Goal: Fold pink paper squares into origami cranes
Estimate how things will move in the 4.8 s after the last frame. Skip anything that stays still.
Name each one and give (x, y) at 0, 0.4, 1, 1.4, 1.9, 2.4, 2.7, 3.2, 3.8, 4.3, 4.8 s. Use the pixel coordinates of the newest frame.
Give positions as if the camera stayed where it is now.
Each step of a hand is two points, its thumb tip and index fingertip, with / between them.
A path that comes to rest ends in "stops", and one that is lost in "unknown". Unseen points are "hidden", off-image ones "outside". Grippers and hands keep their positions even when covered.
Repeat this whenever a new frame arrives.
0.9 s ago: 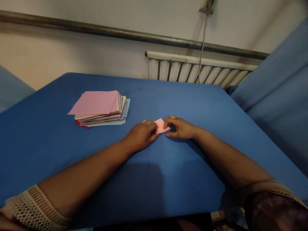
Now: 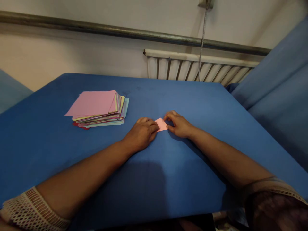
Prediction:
folded pink origami paper: (161, 125) (159, 125) (158, 125) (160, 129) (159, 129) (158, 127) (158, 128) (159, 127) (158, 131) stops
left hand: (158, 132)/(160, 131) (154, 128)/(156, 129) (155, 129)/(157, 128) (155, 130)/(160, 130) (155, 138)/(154, 137) (155, 135)/(154, 135) (153, 134)/(153, 133) (155, 134)/(153, 135) (151, 128)/(152, 129) (156, 133)/(158, 132) (158, 136)/(158, 136)
right hand: (169, 126)/(162, 122) (165, 126)/(156, 121) (163, 132)/(162, 133) (167, 128)/(165, 129) (165, 138)/(160, 131) (161, 131)/(163, 131) (161, 129)/(161, 125) (162, 127)/(160, 123) (163, 133)/(162, 131) (165, 136)/(160, 131) (163, 137)/(160, 133)

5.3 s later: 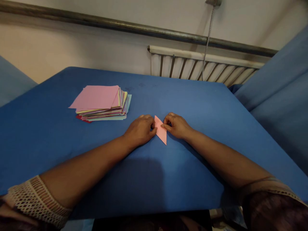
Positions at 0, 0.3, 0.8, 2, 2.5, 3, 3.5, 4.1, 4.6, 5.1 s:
folded pink origami paper: (161, 130) (161, 130) (161, 130) (159, 122) (158, 122) (160, 120) (158, 126) (157, 122) (157, 119) (156, 113)
left hand: (156, 128)/(154, 129) (159, 130)/(162, 129) (157, 133)/(157, 132) (162, 119)/(157, 116) (160, 118)/(155, 119) (161, 118)/(158, 121) (161, 120)/(157, 122) (159, 121)/(155, 116) (158, 122)/(154, 115) (160, 123)/(158, 112)
right hand: (163, 125)/(165, 126) (164, 125)/(165, 126) (163, 126)/(163, 122) (161, 122)/(165, 121) (161, 124)/(164, 122) (159, 121)/(163, 120) (158, 121)/(161, 125) (159, 121)/(164, 121) (159, 118)/(163, 121) (162, 114)/(163, 118)

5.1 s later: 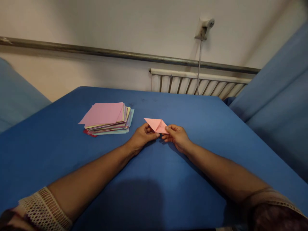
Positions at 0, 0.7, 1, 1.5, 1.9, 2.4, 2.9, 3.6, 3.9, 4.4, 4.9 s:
folded pink origami paper: (157, 126) (157, 129) (158, 128) (161, 123) (159, 126) (157, 125) (158, 126) (162, 129) (162, 131) (162, 131) (160, 134)
left hand: (162, 135)/(160, 125) (156, 126)/(158, 129) (156, 126)/(158, 127) (158, 128)/(155, 116) (159, 132)/(158, 122) (158, 130)/(155, 120) (156, 127)/(156, 122) (166, 141)/(162, 126) (166, 143)/(160, 124) (158, 132)/(157, 126) (156, 134)/(156, 132)
right hand: (163, 127)/(164, 130) (159, 136)/(162, 132) (164, 127)/(164, 133) (167, 122)/(166, 128) (168, 124)/(163, 131) (165, 129)/(164, 131) (165, 128)/(163, 130) (163, 133)/(163, 130) (164, 134)/(164, 131) (164, 133)/(164, 130) (162, 136)/(161, 131)

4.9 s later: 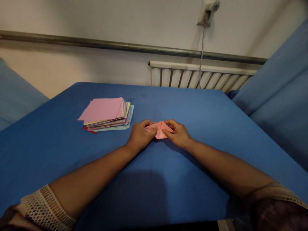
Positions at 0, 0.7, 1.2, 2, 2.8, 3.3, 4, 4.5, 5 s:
folded pink origami paper: (160, 130) (161, 134) (161, 134) (160, 131) (163, 120) (160, 131) (161, 135) (159, 129) (162, 137)
left hand: (156, 130)/(157, 128) (158, 131)/(156, 132) (159, 131)/(158, 129) (159, 128)/(156, 127) (157, 122)/(158, 120) (162, 126)/(161, 126) (165, 136)/(163, 133) (160, 132)/(158, 130) (158, 139)/(165, 136)
right hand: (163, 131)/(161, 126) (164, 133)/(161, 128) (165, 131)/(161, 127) (163, 135)/(163, 131) (167, 122)/(170, 118) (161, 128)/(165, 131) (163, 124)/(167, 127) (165, 125)/(169, 127) (168, 136)/(173, 137)

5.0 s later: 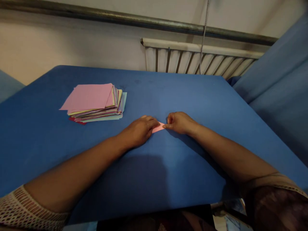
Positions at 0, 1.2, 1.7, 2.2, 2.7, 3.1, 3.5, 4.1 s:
left hand: (153, 129)/(161, 126) (157, 126)/(154, 128) (157, 126)/(154, 128) (157, 126)/(154, 127) (157, 126)/(154, 127) (158, 126)/(154, 127) (157, 126)/(154, 127) (155, 125)/(152, 125)
right hand: (163, 126)/(169, 127) (171, 138)/(162, 129) (171, 138)/(163, 128) (171, 139)/(164, 127) (170, 139)/(164, 128) (171, 139)/(168, 127) (170, 139)/(166, 126) (167, 144)/(164, 128)

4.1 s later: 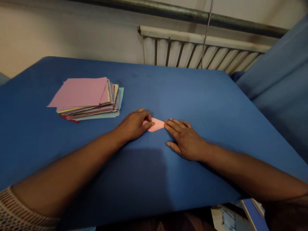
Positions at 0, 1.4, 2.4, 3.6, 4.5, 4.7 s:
folded pink origami paper: (154, 124) (148, 126) (149, 128) (152, 133) (151, 128) (151, 130)
left hand: (154, 124)/(151, 123) (140, 138)/(140, 126) (144, 129)/(140, 119) (147, 131)/(148, 122) (145, 129)/(144, 121) (145, 127)/(145, 124)
right hand: (167, 143)/(164, 126) (154, 145)/(152, 127) (158, 130)/(158, 132) (156, 129)/(155, 128) (157, 129)/(157, 124) (158, 129)/(157, 124)

